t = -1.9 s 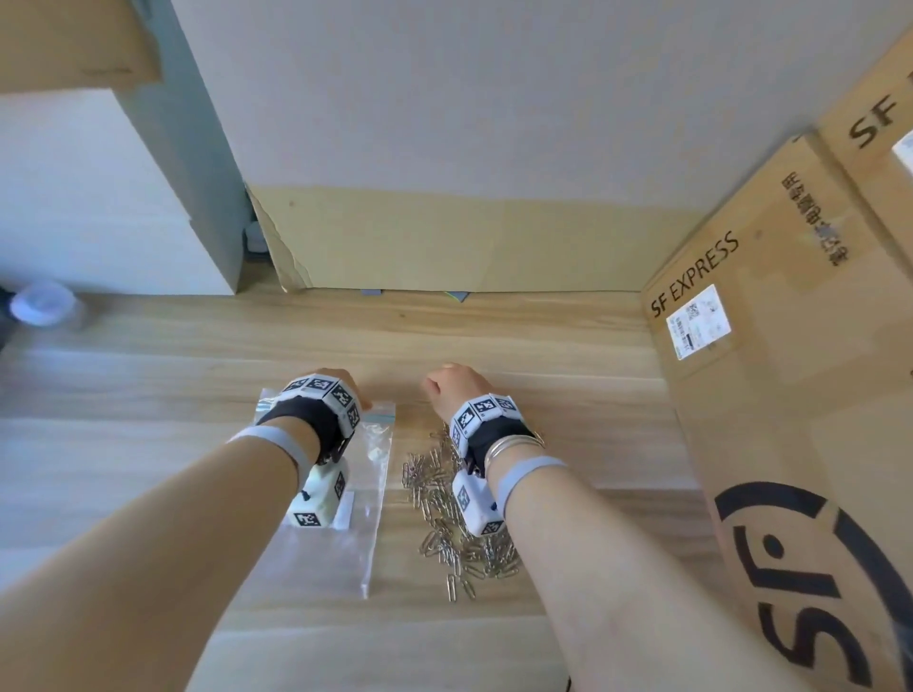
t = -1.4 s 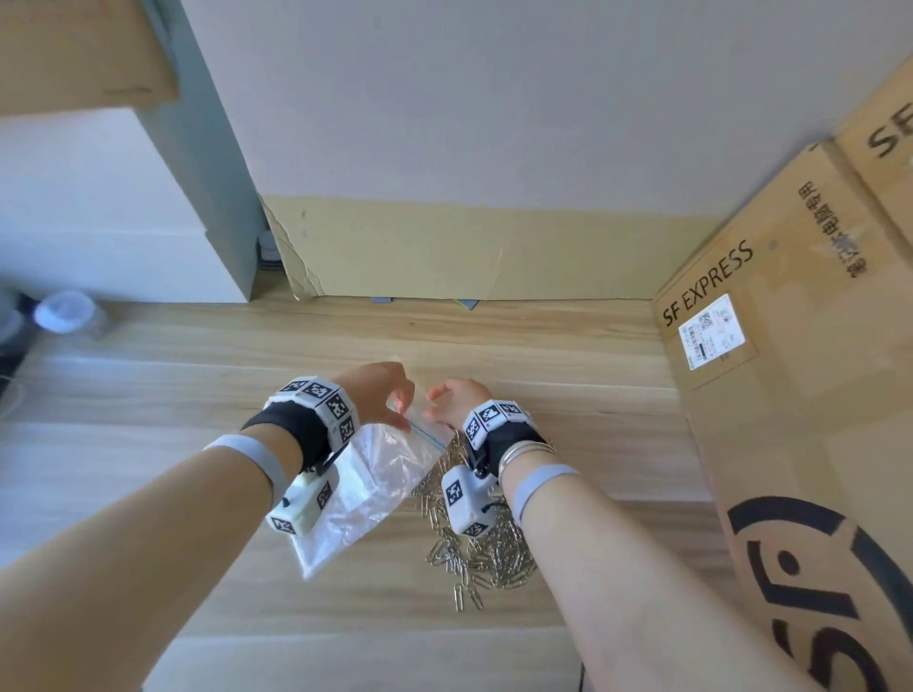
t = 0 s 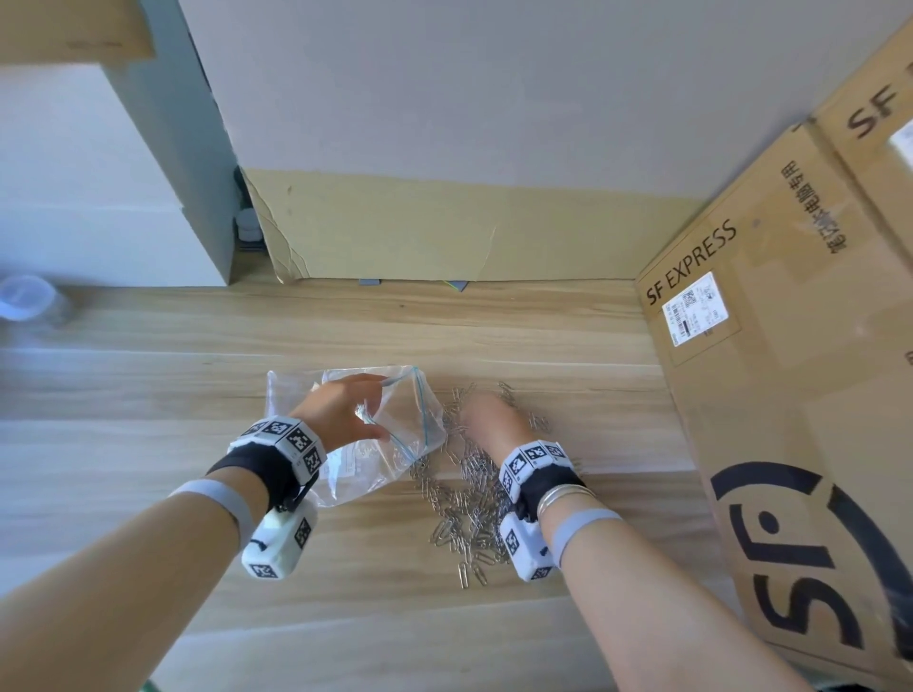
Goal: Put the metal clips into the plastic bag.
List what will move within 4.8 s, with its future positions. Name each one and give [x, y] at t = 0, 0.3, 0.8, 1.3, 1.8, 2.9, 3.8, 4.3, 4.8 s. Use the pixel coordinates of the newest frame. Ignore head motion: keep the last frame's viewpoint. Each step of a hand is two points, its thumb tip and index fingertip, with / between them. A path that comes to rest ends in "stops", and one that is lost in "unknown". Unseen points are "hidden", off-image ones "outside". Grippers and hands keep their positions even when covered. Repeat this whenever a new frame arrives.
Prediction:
transparent zip plastic bag: [374, 435] [378, 434] [384, 421] [382, 425] [391, 427] [388, 428] [379, 424] [389, 423] [399, 425]
pile of metal paper clips: [472, 497] [466, 495] [456, 504] [465, 501] [474, 500] [465, 497] [442, 500] [455, 516] [474, 503]
left hand: [389, 433]/[368, 417] [386, 440]/[368, 419] [369, 428]/[331, 413] [380, 434]/[364, 411] [391, 436]/[375, 413] [387, 441]/[376, 395] [367, 430]/[359, 356] [383, 427]/[376, 376] [396, 435]/[394, 386]
right hand: [467, 433]/[462, 421] [446, 407]/[443, 402] [432, 365]/[422, 370] [466, 443]/[446, 423] [495, 540]/[480, 445] [471, 393]/[461, 387] [435, 440]/[420, 428] [435, 472]/[414, 475] [515, 477]/[531, 433]

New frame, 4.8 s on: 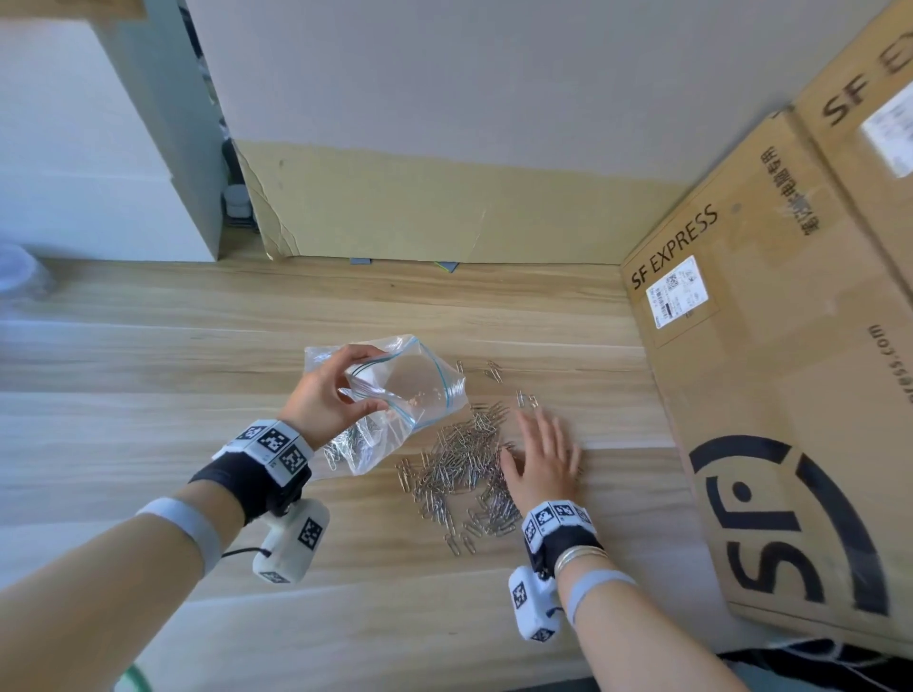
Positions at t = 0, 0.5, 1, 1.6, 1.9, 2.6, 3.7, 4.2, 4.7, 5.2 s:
pile of metal paper clips: [464, 475] [454, 479] [453, 484] [457, 482] [463, 481] [452, 481] [463, 474] [470, 455] [469, 451] [475, 443]
left hand: [388, 406]/[386, 358] [384, 408]/[380, 359] [385, 408]/[380, 361] [383, 409]/[376, 358] [385, 408]/[375, 344] [375, 403]/[368, 346] [383, 405]/[383, 353] stops
right hand: [503, 451]/[519, 409] [458, 443]/[479, 398] [450, 449]/[446, 418] [450, 416]/[448, 407] [480, 374]/[460, 361] [464, 336]/[453, 336] [468, 493]/[469, 523] [467, 487]/[468, 516] [419, 535]/[427, 557] [418, 501]/[407, 514]

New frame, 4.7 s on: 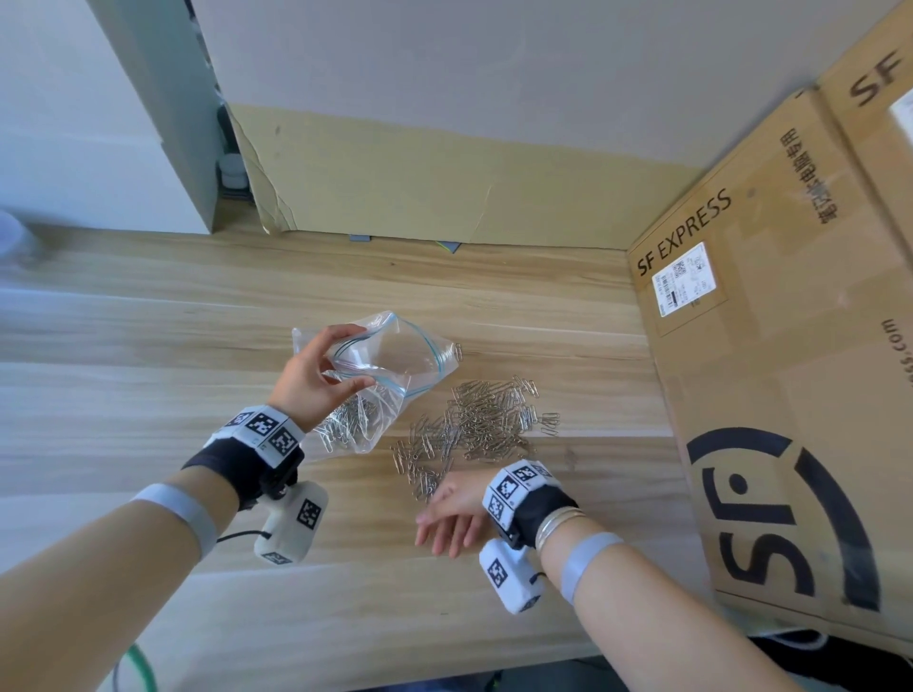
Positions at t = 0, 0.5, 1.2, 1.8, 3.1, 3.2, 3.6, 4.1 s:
transparent zip plastic bag: [379, 381] [379, 382] [378, 382] [378, 382] [382, 381] [382, 382] [382, 382] [361, 386]
pile of metal paper clips: [465, 435] [471, 427] [472, 428] [472, 428] [458, 436] [458, 434] [463, 428] [444, 432]
right hand: [412, 517]/[420, 539] [412, 484]/[401, 496] [547, 411]/[540, 429] [554, 394]/[550, 396] [468, 429]/[460, 416] [474, 423]/[464, 416] [471, 373]/[465, 371] [387, 364]/[364, 343]

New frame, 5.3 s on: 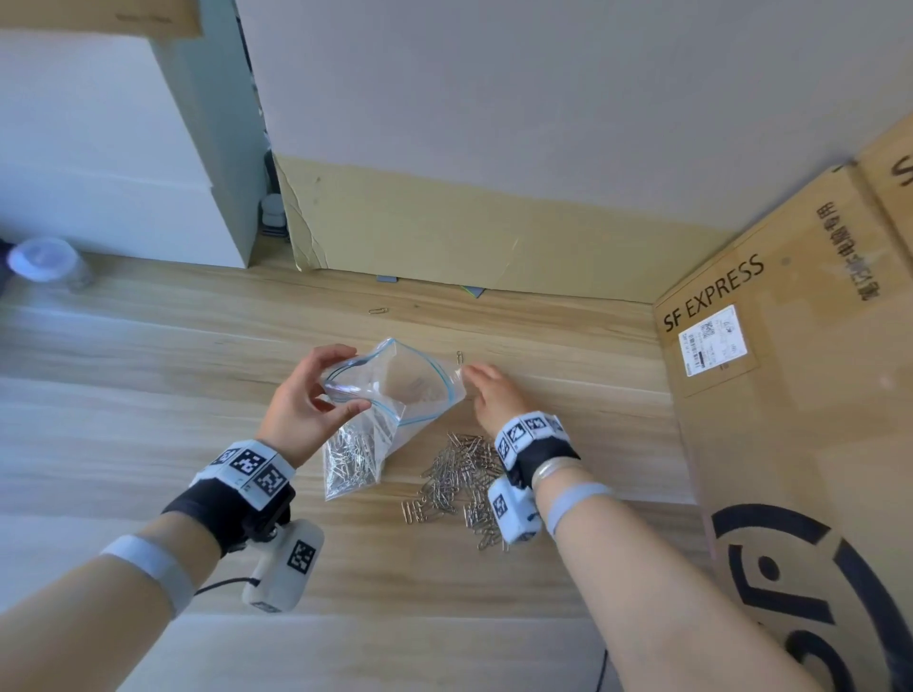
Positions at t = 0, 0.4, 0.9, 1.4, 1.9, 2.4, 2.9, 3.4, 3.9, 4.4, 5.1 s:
transparent zip plastic bag: [384, 414] [380, 411] [377, 407] [361, 397] [372, 398] [397, 422] [407, 426] [411, 430] [405, 429] [402, 424] [407, 421]
left hand: [371, 403]/[357, 354] [371, 400]/[356, 350] [365, 394]/[350, 344] [347, 381]/[325, 337] [366, 383]/[346, 336] [390, 410]/[383, 367] [401, 419]/[396, 374] [409, 422]/[412, 379] [404, 423]/[405, 379] [398, 420]/[396, 372] [408, 416]/[398, 356]
right hand: [481, 395]/[462, 363] [476, 413]/[456, 408] [455, 395]/[438, 407] [389, 324]/[379, 305] [443, 386]/[437, 370] [504, 434]/[509, 399] [499, 456]/[514, 421] [487, 466]/[508, 436] [432, 498]/[447, 439] [466, 465]/[458, 451] [489, 390]/[482, 378]

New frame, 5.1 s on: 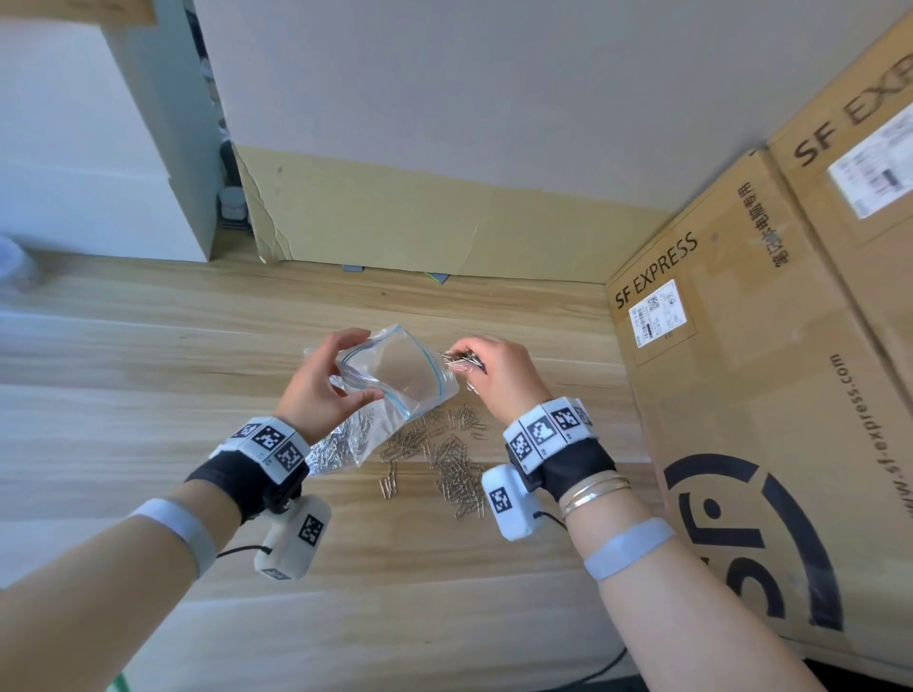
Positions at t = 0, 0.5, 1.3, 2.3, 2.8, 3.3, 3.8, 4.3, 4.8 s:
transparent zip plastic bag: [382, 397] [354, 405] [352, 389] [363, 395] [368, 395] [369, 396] [369, 398] [360, 406] [376, 399]
pile of metal paper clips: [448, 449] [406, 452] [431, 461] [452, 452] [446, 466] [455, 472] [464, 468] [449, 474] [449, 474]
left hand: [383, 393]/[371, 335] [371, 390]/[358, 330] [342, 381]/[326, 321] [355, 384]/[340, 328] [360, 387]/[349, 332] [361, 387]/[350, 333] [369, 389]/[358, 331] [376, 394]/[369, 334] [377, 395]/[371, 340]
right hand: [458, 364]/[452, 353] [371, 371]/[362, 357] [439, 427]/[425, 430] [412, 487]/[411, 484] [428, 500]/[422, 437] [444, 456]/[441, 453] [462, 407]/[458, 402] [383, 386]/[368, 369] [524, 439]/[521, 431]

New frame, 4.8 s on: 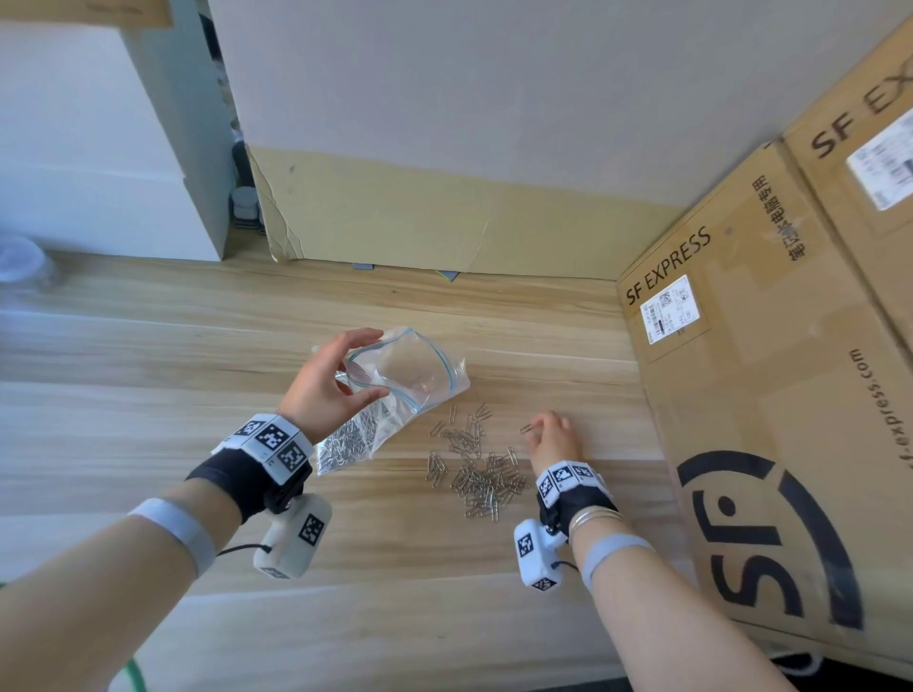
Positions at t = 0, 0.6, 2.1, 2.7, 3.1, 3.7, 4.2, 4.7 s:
pile of metal paper clips: [478, 471] [480, 479] [470, 464] [452, 466] [460, 469] [440, 470] [473, 468] [474, 471]
right hand: [535, 436]/[532, 428] [507, 455]/[512, 494] [481, 430]/[482, 425] [423, 369]/[421, 358] [455, 428]/[444, 409] [427, 498]/[413, 464] [467, 507]/[453, 428] [465, 476]/[461, 464]

